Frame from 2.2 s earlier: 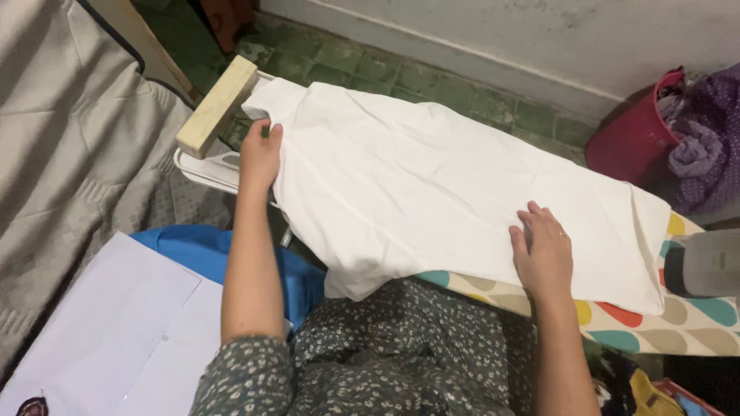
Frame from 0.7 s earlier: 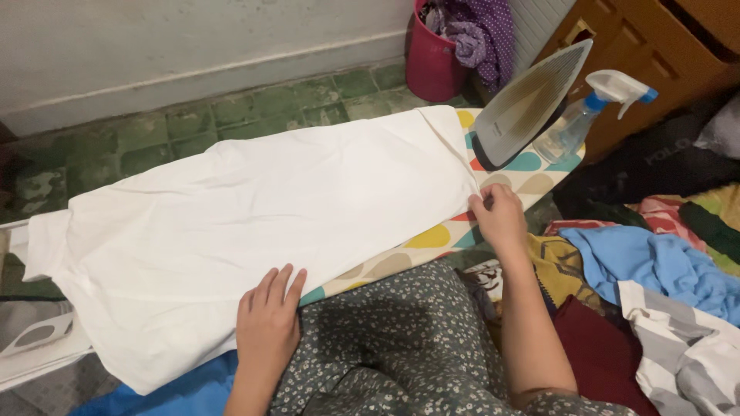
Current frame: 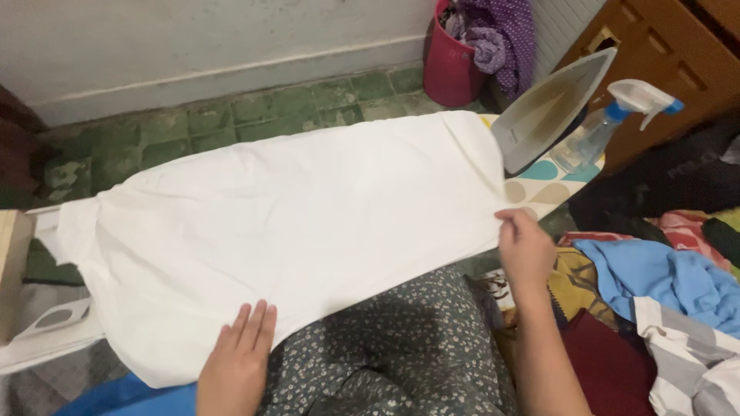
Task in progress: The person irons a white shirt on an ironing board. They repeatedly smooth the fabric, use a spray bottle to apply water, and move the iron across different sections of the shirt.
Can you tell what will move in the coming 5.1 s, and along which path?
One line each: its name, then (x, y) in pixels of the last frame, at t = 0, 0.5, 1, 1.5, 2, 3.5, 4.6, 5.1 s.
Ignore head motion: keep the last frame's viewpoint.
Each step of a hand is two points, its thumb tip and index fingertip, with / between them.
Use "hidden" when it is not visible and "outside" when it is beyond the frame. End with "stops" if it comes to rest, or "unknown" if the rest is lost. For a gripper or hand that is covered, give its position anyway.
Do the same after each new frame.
black and silver iron: (549, 113) (543, 120) (479, 113) (357, 212) (363, 207) (363, 207) (372, 208) (484, 163)
left hand: (260, 346)/(272, 302) (231, 265)/(223, 244) (217, 249)/(203, 231) (212, 246)/(201, 228) (209, 244)/(199, 228) (288, 174)/(289, 162) (167, 225)/(160, 213) (116, 263)/(101, 273)
right hand: (509, 220)/(502, 213) (560, 152)/(580, 127) (498, 90)/(503, 68) (361, 188)/(339, 181) (438, 106)/(438, 80) (430, 126)/(424, 120) (343, 234)/(358, 195) (447, 171)/(483, 143)

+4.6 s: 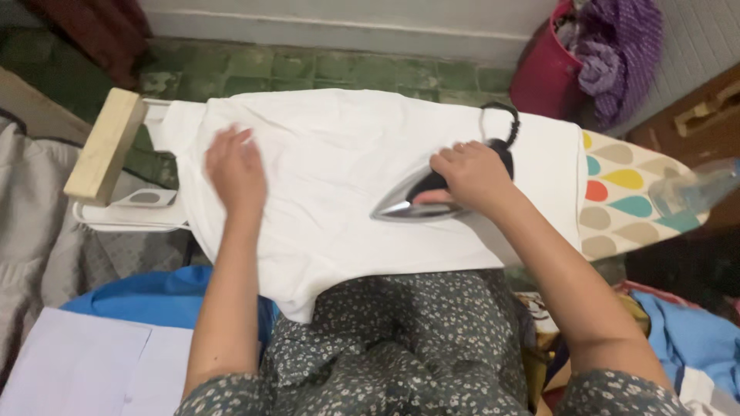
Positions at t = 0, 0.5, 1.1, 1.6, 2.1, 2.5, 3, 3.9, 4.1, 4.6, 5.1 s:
black and silver iron: (445, 191) (574, 182) (498, 207) (582, 158) (561, 221) (561, 229) (572, 235) (592, 160) (590, 154) (593, 194) (588, 197)
left hand: (252, 146)/(250, 132) (197, 166)/(182, 171) (336, 175)/(332, 154) (494, 308)/(507, 301) (510, 171)/(510, 163) (491, 194)/(492, 163) (492, 195)/(493, 163) (469, 160)/(468, 142) stops
right hand: (417, 206)/(442, 173) (537, 178)/(585, 160) (469, 207)/(510, 193) (555, 146)/(599, 133) (553, 228)/(582, 216) (558, 231)/(581, 230) (572, 235)/(595, 233) (573, 129)/(622, 141) (576, 117)/(619, 129) (583, 156)/(626, 176) (581, 161)/(619, 179)

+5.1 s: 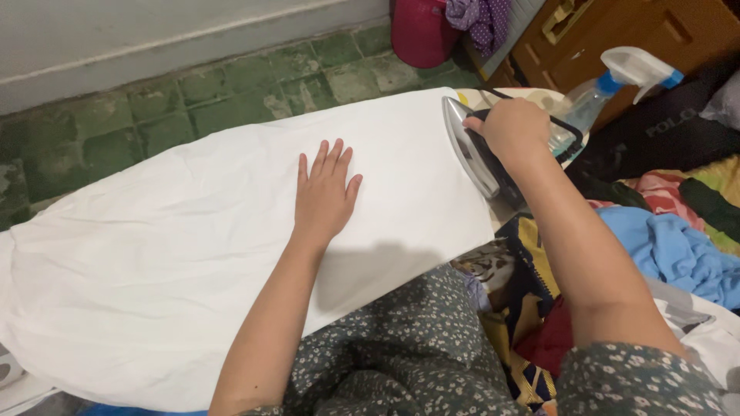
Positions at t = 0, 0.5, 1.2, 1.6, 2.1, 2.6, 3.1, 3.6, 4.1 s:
black and silver iron: (488, 153) (482, 152) (479, 126) (422, 173) (452, 179) (452, 193) (473, 205) (475, 140) (480, 149)
left hand: (357, 178)/(348, 151) (368, 184)/(360, 160) (361, 186)/(356, 163) (317, 171)/(315, 143) (318, 167)/(323, 146) (346, 174)/(347, 167) stops
right hand: (465, 126)/(504, 130) (458, 125)/(497, 127) (451, 106)/(496, 103) (396, 185)/(423, 155) (424, 194)/(449, 166) (424, 206)/(455, 181) (445, 218)/(474, 190) (442, 119)/(491, 118) (456, 125)/(503, 133)

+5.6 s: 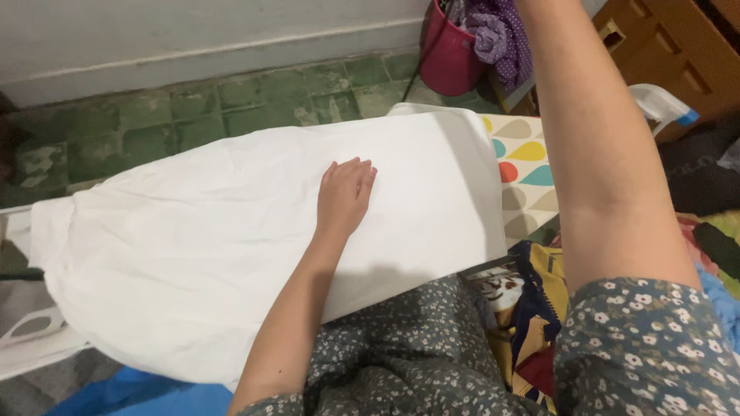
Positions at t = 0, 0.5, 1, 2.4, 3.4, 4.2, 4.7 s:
white shirt: (283, 231) (283, 231) (295, 219) (282, 236) (263, 249) stops
black and silver iron: hidden (423, 215) (332, 228) (345, 265) (328, 217) (310, 228) (339, 283)
left hand: (372, 170)/(372, 168) (250, 186)/(258, 190) (88, 264)/(50, 269) (59, 266)/(56, 278) (185, 252)/(163, 237) stops

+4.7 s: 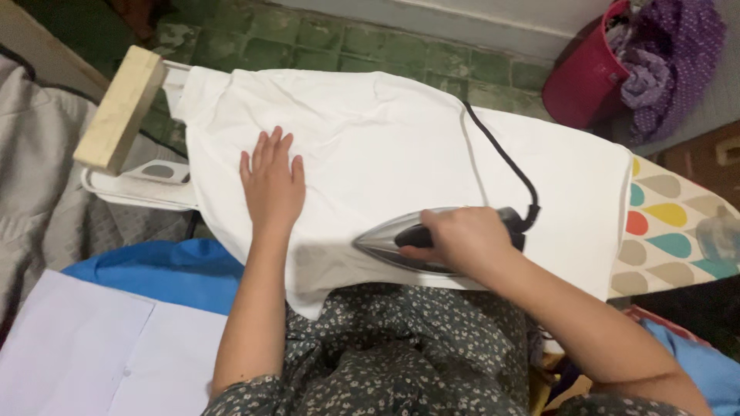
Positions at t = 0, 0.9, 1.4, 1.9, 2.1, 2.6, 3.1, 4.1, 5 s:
black and silver iron: (434, 243) (491, 225) (503, 139) (430, 153) (421, 127) (501, 255) (521, 248) (414, 242) (528, 255)
right hand: (399, 251)/(433, 230) (460, 227)/(494, 212) (467, 125)/(509, 115) (393, 148)/(431, 133) (391, 119)/(429, 107) (479, 267)/(507, 250) (499, 264)/(528, 241) (384, 250)/(417, 233) (503, 264)/(534, 247)

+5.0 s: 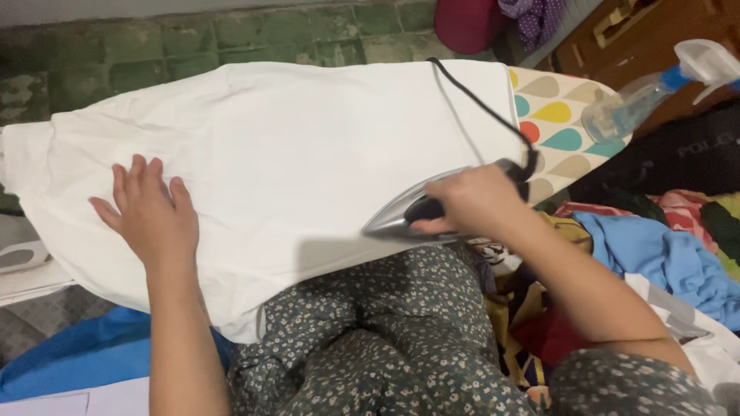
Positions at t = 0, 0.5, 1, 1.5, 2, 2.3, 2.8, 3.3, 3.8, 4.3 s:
black and silver iron: (439, 210) (510, 163) (404, 136) (442, 120) (472, 123) (468, 164) (555, 52) (571, 27) (587, 63) (590, 76)
left hand: (178, 182)/(159, 162) (319, 179)/(298, 146) (307, 175)/(284, 146) (307, 172)/(284, 144) (319, 168)/(296, 142) (315, 169)/(295, 145) (311, 170)/(292, 145) stops
right hand: (418, 228)/(444, 199) (485, 165)/(521, 142) (368, 132)/(403, 113) (408, 106)/(448, 97) (439, 96)/(482, 98) (443, 144)/(485, 139) (556, 23)/(583, 32) outside/(610, 11) (615, 69)/(601, 79) (618, 92)/(619, 94)

